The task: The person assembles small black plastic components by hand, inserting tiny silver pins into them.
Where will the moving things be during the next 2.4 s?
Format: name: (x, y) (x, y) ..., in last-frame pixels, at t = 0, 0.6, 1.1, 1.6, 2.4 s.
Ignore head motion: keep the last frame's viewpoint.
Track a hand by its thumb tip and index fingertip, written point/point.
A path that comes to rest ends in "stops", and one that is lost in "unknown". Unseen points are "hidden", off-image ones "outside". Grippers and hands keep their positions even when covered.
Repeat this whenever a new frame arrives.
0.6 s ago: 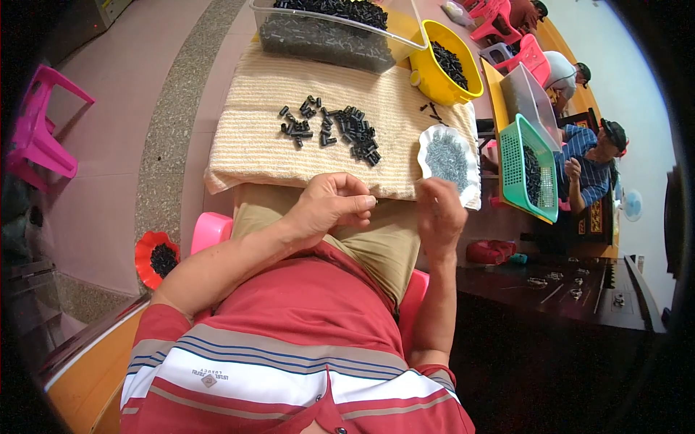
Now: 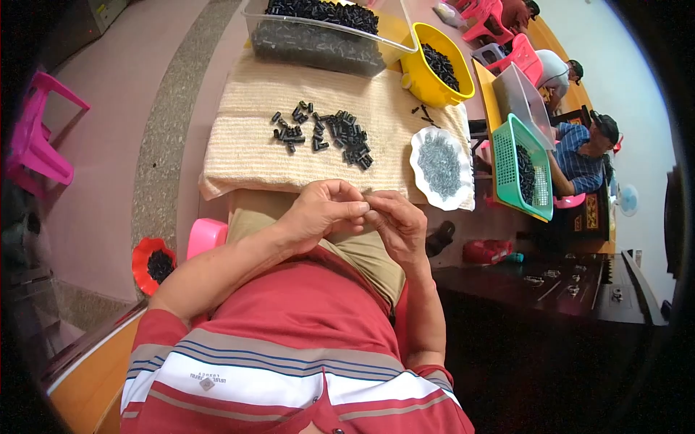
left hand: (365, 206)/(361, 204) (365, 208)/(367, 204) (367, 215)/(369, 210) (367, 219)/(364, 212) (365, 222)/(357, 213)
right hand: (368, 215)/(368, 202) (375, 215)/(379, 207) (374, 221)/(376, 213) (374, 226)/(376, 216) (369, 229)/(366, 212)

